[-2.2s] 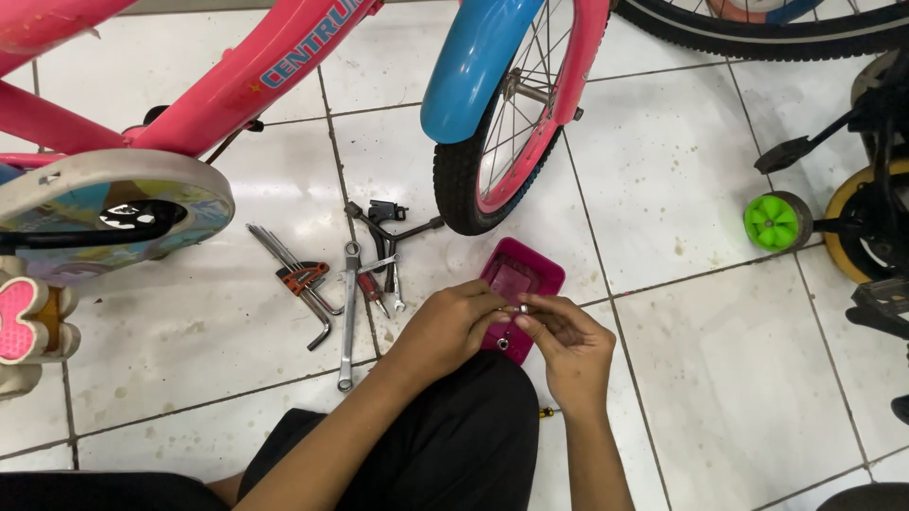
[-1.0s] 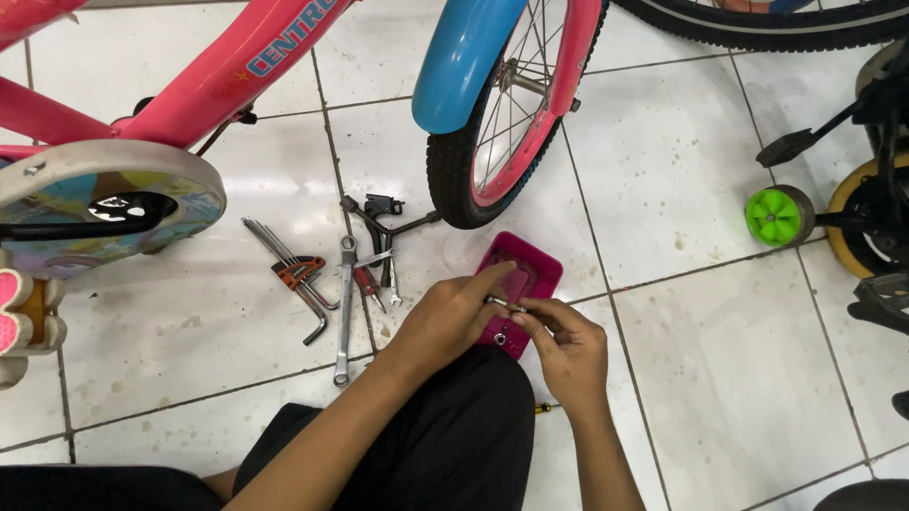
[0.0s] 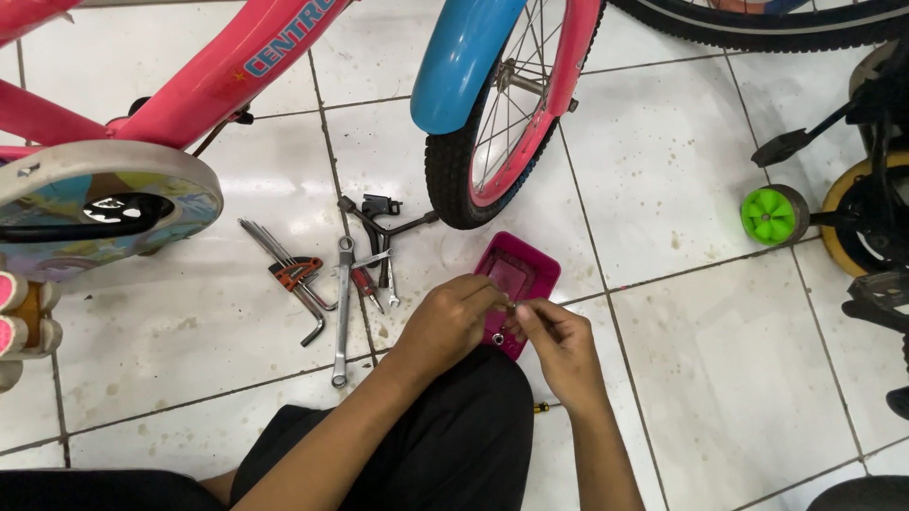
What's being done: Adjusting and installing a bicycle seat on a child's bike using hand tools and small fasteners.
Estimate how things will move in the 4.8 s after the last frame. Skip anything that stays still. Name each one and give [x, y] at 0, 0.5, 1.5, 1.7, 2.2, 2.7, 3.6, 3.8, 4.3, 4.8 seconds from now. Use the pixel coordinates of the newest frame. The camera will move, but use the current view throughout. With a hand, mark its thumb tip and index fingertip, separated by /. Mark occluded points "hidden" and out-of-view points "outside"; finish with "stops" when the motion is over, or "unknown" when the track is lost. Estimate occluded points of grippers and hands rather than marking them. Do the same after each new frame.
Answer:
small silver bolt: [510, 308] [511, 307] [513, 306] [509, 307] [509, 289] hidden hidden hidden hidden hidden
left hand: [486, 296]/[502, 304] [500, 299]/[507, 309] [490, 301]/[501, 305] [489, 302]/[500, 310] [484, 301]/[489, 279] [479, 296]/[485, 286] outside outside outside outside
right hand: [519, 304]/[504, 312] [516, 318]/[515, 301] [512, 313]/[507, 303] [515, 312]/[503, 307] [517, 283]/[512, 273] [498, 288]/[485, 280] outside unknown

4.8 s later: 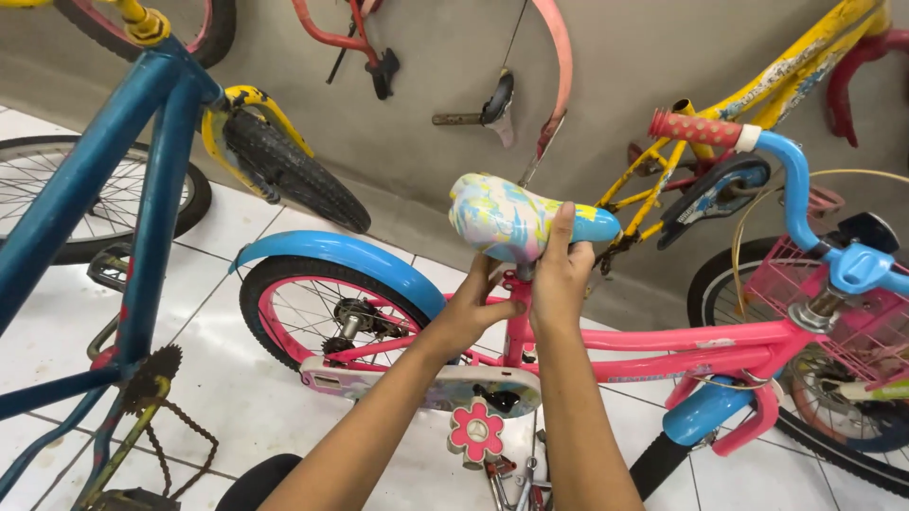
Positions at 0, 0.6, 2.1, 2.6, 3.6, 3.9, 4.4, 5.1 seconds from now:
colorful bicycle seat with post: [525, 220] [517, 217] [513, 218] [509, 220] [514, 212] [510, 205] [511, 203] [525, 197]
left hand: [533, 308]/[516, 237] [531, 265]/[534, 259] [563, 268]/[551, 234] [559, 265]/[548, 233] [551, 235]/[543, 204] [567, 232]/[561, 199] [568, 222]/[561, 192] [533, 182]/[526, 155]
right hand: [566, 205]/[543, 228] [534, 283]/[521, 269] [511, 280]/[497, 277] [487, 302]/[501, 287] [499, 293]/[496, 285] [501, 293]/[492, 288] stops

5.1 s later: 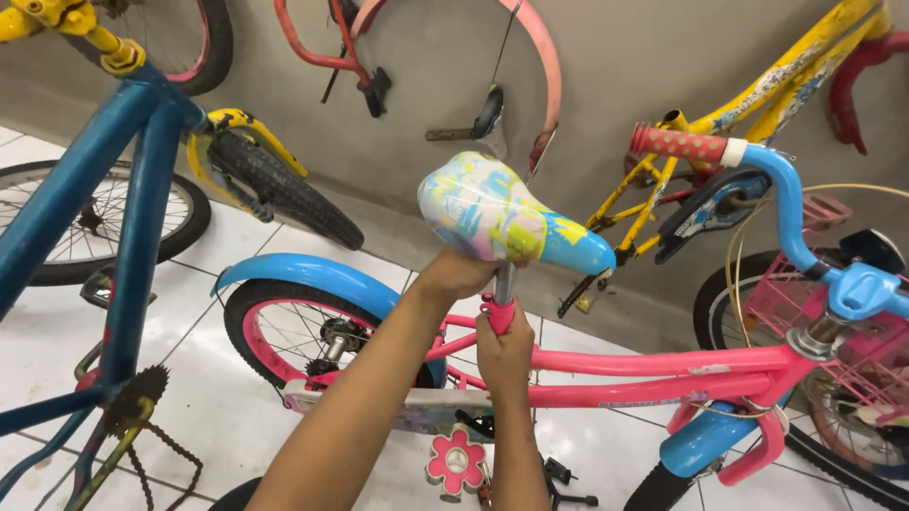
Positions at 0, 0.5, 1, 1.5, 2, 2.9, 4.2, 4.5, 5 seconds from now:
colorful bicycle seat with post: [504, 217] [469, 153] [401, 231] [568, 365] outside outside outside outside hidden
yellow-handled screwdriver: hidden hidden hidden hidden outside outside outside outside [487, 494]
left hand: [510, 202]/[505, 174] [509, 184]/[506, 154] [446, 247]/[427, 233] [586, 426]/[570, 370] outside outside outside outside [503, 508]/[486, 487]
right hand: [487, 320]/[480, 314] [483, 318]/[479, 310] [483, 330]/[507, 298] [637, 384]/[649, 356] outside outside outside outside outside

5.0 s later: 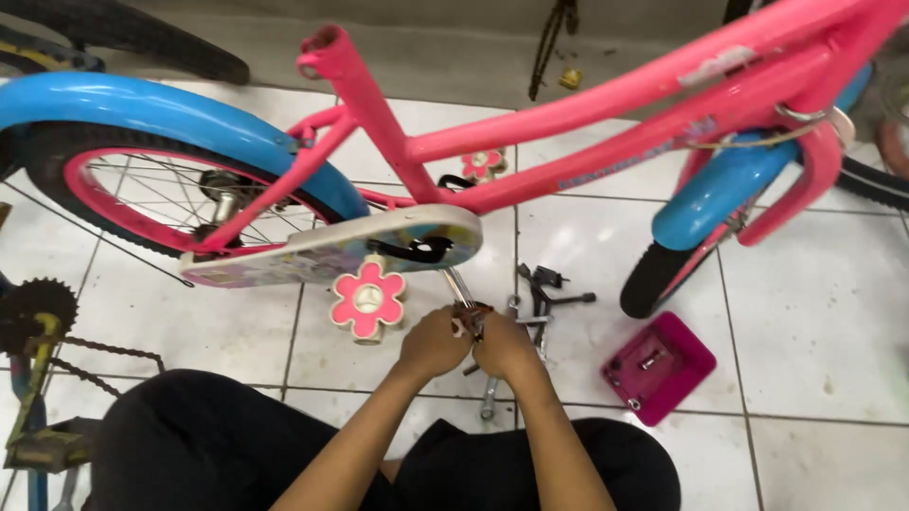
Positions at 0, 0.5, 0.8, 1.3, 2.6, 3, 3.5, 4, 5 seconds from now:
pink child's bicycle: [525, 163] [525, 163] [525, 163] [525, 163] [529, 161] [513, 180] [534, 193] [552, 216] [564, 209]
yellow-handled screwdriver: [463, 324] [434, 352] stops
left hand: [478, 335]/[463, 317] [434, 348]/[409, 344] [340, 310]/[324, 338] [273, 242]/[280, 226] [377, 148]/[311, 49] [407, 189]/[358, 175] [441, 207]/[407, 176] [463, 239]/[452, 225] [448, 273]/[481, 246]
right hand: [477, 345]/[477, 342] [463, 307]/[467, 293] [402, 246]/[407, 225] [349, 247]/[351, 229] [499, 175]/[543, 126] [486, 212]/[536, 173] [567, 189]/[591, 180] [600, 221]/[611, 220] outside

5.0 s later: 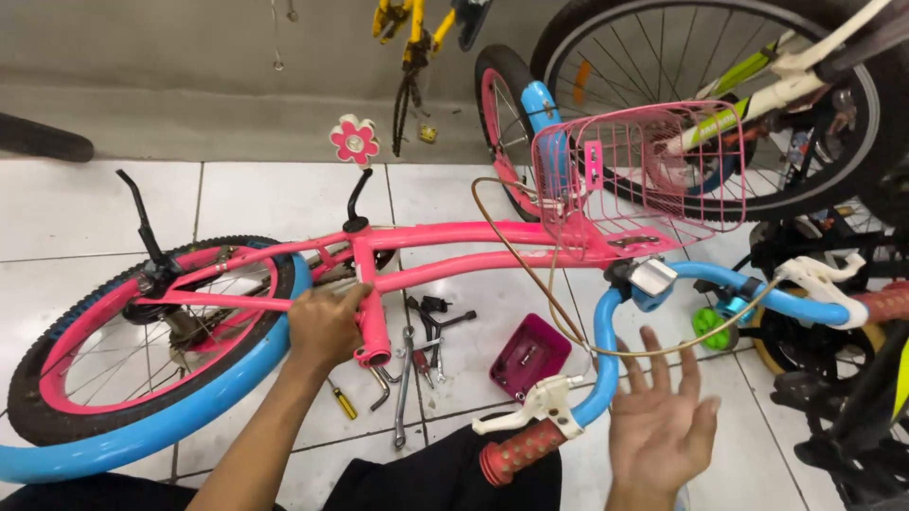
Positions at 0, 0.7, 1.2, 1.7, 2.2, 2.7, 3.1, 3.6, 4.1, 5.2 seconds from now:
pink child's bicycle: [433, 248] [439, 261] [464, 260] [495, 264] [492, 274] [487, 285] [492, 279] [485, 277] stops
colorful bicycle seat with post: hidden [664, 503] [664, 503] [664, 503] [664, 503] [664, 503] [662, 502] outside outside outside
magenta plastic tray: [530, 356] [530, 356] [530, 356] [532, 363] [580, 422] [605, 472] [609, 472] [609, 472] [597, 463] outside
left hand: [340, 321]/[367, 291] [350, 352]/[372, 301] [594, 446]/[563, 368] [582, 444]/[578, 433] [574, 451]/[566, 446] [558, 468]/[545, 459] [544, 457]/[533, 433] outside [589, 476]/[586, 411] [678, 502]/[686, 475]
right hand: [703, 401]/[675, 347] [582, 347]/[655, 316] [588, 348]/[653, 321] [543, 386]/[548, 390] [590, 453]/[584, 452] [609, 501]/outside outside outside outside [673, 509]/[669, 494]

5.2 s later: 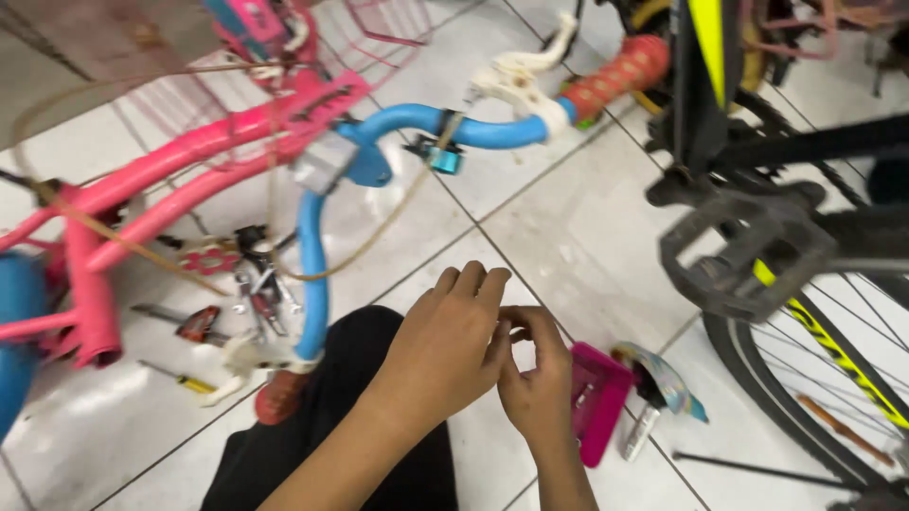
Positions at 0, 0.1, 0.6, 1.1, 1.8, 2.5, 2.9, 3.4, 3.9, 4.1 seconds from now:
pink child's bicycle: [170, 185] [170, 185] [124, 180] [130, 186] [256, 188] [256, 206] [247, 214] [244, 208] [256, 207] [254, 208]
left hand: [496, 328]/[502, 293] [437, 308]/[450, 264] [241, 292]/[235, 242] [298, 282]/[310, 252] [357, 287]/[358, 233] [214, 329]/[177, 349] [220, 334]/[187, 344] [232, 335]/[201, 332] [231, 327]/[204, 326] [228, 331]/[209, 330]
right hand: [503, 334]/[498, 321] [444, 302]/[434, 293] [277, 264]/[261, 214] [332, 257]/[352, 203] [413, 272]/[432, 250] [478, 324]/[491, 356] [191, 332]/[203, 286] [196, 305]/[228, 277] [216, 303]/[250, 277] [206, 303]/[247, 277]

